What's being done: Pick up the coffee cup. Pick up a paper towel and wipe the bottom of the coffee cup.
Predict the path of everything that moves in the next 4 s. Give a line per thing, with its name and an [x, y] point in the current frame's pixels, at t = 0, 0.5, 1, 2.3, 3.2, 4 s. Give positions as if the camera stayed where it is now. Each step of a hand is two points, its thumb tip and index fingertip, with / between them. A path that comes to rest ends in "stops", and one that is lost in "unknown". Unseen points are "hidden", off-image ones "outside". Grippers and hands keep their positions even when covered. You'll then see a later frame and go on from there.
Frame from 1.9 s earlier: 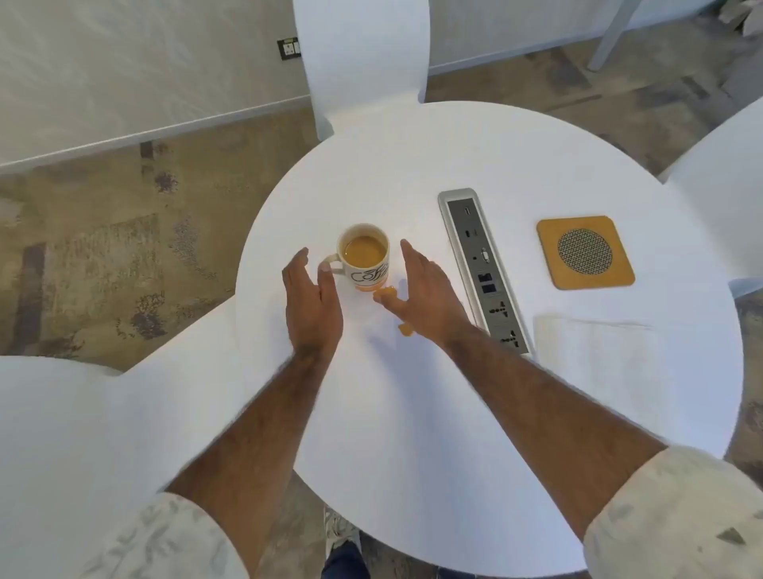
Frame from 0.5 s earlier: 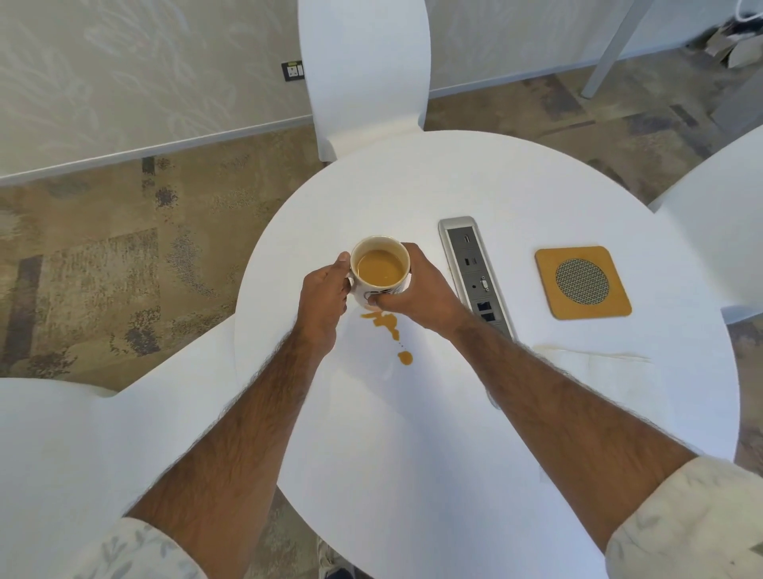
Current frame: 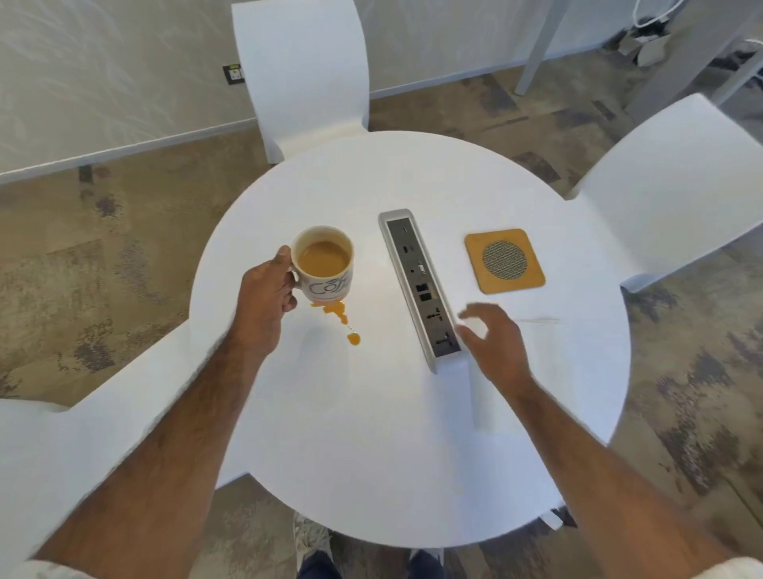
white and orange coffee mug: [324, 264] [327, 261] [329, 263] [337, 268] stops
white paper towel: [531, 368] [531, 368] [526, 375] [524, 380] [526, 380] [561, 361]
left hand: [285, 248]/[287, 270] [285, 239]/[296, 267] [287, 241]/[299, 270] [294, 244]/[302, 275] [298, 248]/[310, 280] [295, 243]/[304, 275]
right hand: [461, 337]/[464, 323] [493, 441]/[492, 408] [499, 412]/[496, 416] [544, 359]/[568, 344] [572, 349]/[580, 352] [601, 307]/[626, 324]

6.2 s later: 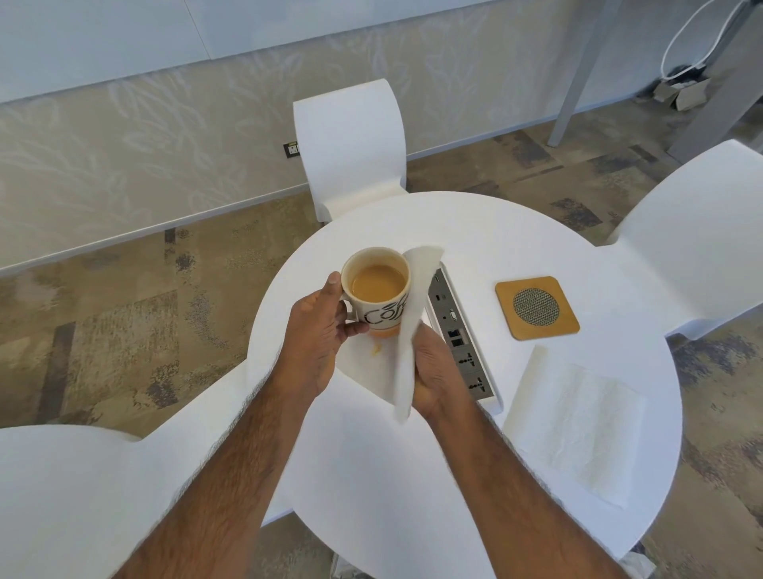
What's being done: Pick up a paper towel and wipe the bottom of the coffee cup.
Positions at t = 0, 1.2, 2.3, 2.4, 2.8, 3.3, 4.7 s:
white paper towel: [399, 346] [488, 305] [395, 347] [394, 345] [385, 339] [383, 343] [361, 363]
left hand: [337, 277]/[358, 286] [342, 272]/[369, 276] [348, 275]/[372, 292] [346, 273]/[367, 289] [341, 267]/[365, 274] stops
right hand: [392, 315]/[373, 311] [476, 325]/[492, 302] [398, 280]/[374, 287] [399, 285]/[370, 287] [404, 288]/[375, 283] [406, 301]/[377, 292] [385, 340]/[369, 316]

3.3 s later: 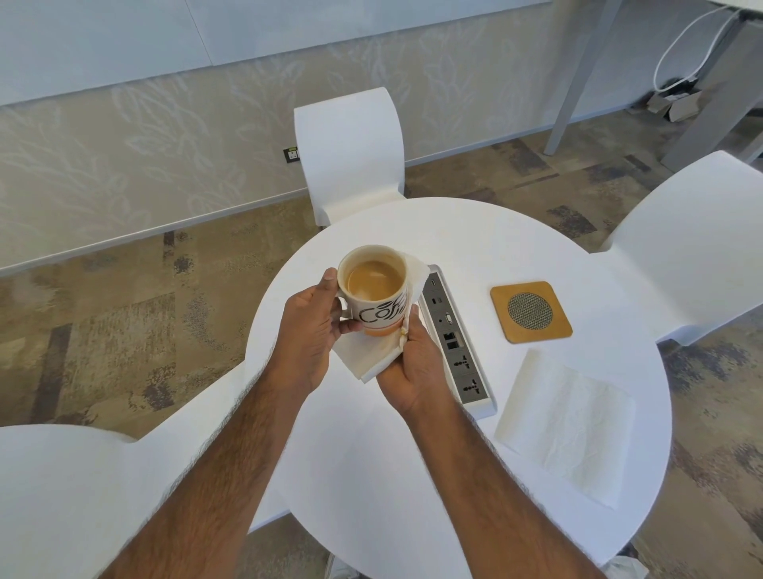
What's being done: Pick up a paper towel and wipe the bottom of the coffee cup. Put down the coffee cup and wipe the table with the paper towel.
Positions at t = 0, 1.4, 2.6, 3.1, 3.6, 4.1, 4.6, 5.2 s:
white and orange coffee mug: [376, 289] [373, 286] [353, 286] [351, 275] [350, 286] [350, 292] stops
white paper towel: [379, 344] [358, 363] [408, 329] [386, 284] [374, 292] [373, 295] [402, 292] [375, 340]
left hand: [334, 272]/[356, 277] [331, 267]/[358, 272] [316, 268]/[341, 272] [322, 262]/[332, 272] [329, 278]/[336, 282] [331, 284]/[338, 288] [323, 281]/[329, 294] [359, 348]/[357, 336]
right hand: [402, 303]/[374, 294] [381, 341]/[366, 317] [413, 304]/[404, 309] [370, 259]/[379, 274] [371, 278]/[380, 277] [366, 283]/[375, 283] [410, 279]/[405, 278] [403, 316]/[405, 313]

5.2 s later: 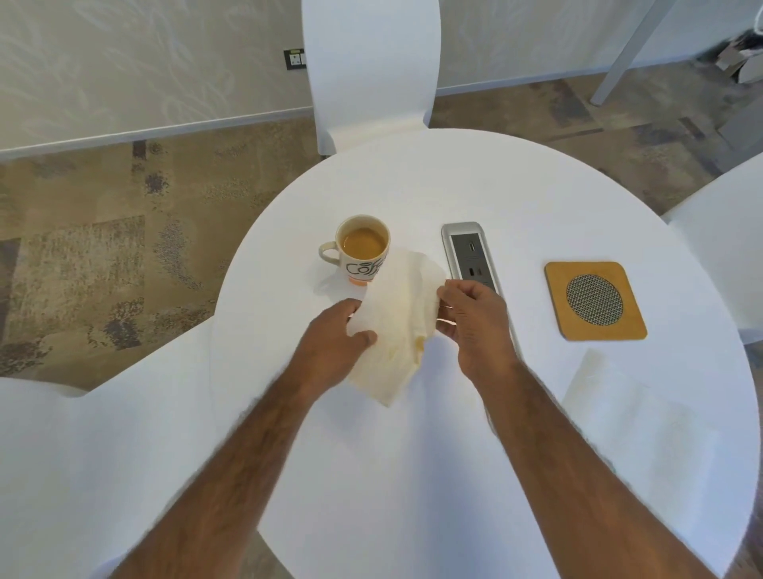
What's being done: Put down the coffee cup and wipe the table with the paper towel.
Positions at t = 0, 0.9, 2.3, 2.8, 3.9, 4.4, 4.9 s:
white paper towel: [396, 322] [380, 333] [405, 325] [364, 347] [386, 407] [405, 355] hidden
left hand: [373, 331]/[372, 313] [369, 371]/[350, 338] [330, 369]/[310, 332] [325, 363]/[310, 326] stops
right hand: [439, 293]/[442, 288] [379, 357]/[373, 320] [440, 333]/[422, 288] [360, 372]/[355, 330] [414, 435]/[394, 425] [419, 360]/[410, 371] [419, 448]/[405, 445]

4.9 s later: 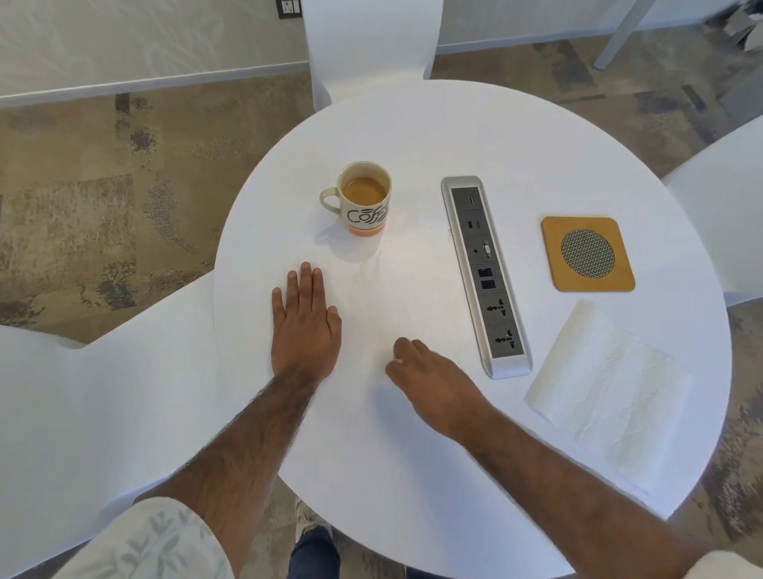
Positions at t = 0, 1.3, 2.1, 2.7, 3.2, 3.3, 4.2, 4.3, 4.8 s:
white paper towel: [609, 392] [667, 406] [529, 366] [416, 296] [339, 292] [339, 297] [337, 309] [321, 311] [398, 325]
left hand: [326, 308]/[310, 272] [497, 431]/[498, 403] [316, 337]/[307, 302] [302, 316]/[285, 279] [286, 306]/[272, 272] [283, 305]/[273, 268] [253, 308]/[239, 275] [251, 309]/[238, 276] [307, 335]/[298, 295]
right hand: [417, 385]/[404, 382] [588, 419]/[618, 379] [470, 355]/[468, 317] [369, 303]/[415, 265] [306, 311]/[333, 268] [301, 324]/[322, 279] [309, 328]/[337, 281] [291, 331]/[321, 283] [380, 339]/[391, 299]

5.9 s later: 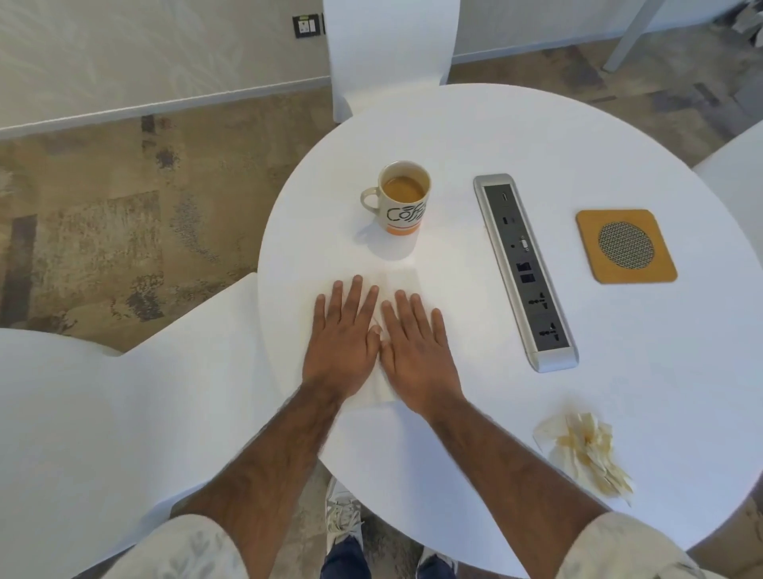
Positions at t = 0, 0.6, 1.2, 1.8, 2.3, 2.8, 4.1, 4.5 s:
white paper towel: [379, 337] [397, 313] [423, 386] [455, 423] [565, 434] [591, 448] [544, 413] [586, 396]
left hand: [369, 326]/[370, 288] [384, 301]/[384, 264] [412, 374]/[407, 333] [445, 406]/[451, 364] [564, 441]/[566, 392] [588, 459]/[584, 411] [429, 389]/[412, 346] [425, 389]/[409, 346]
right hand: [390, 337]/[393, 304] [409, 311]/[420, 273] [430, 382]/[434, 344] [464, 417]/[471, 377] [584, 449]/[607, 402] [595, 488]/[628, 439] [492, 433]/[516, 391] [560, 433]/[576, 386]

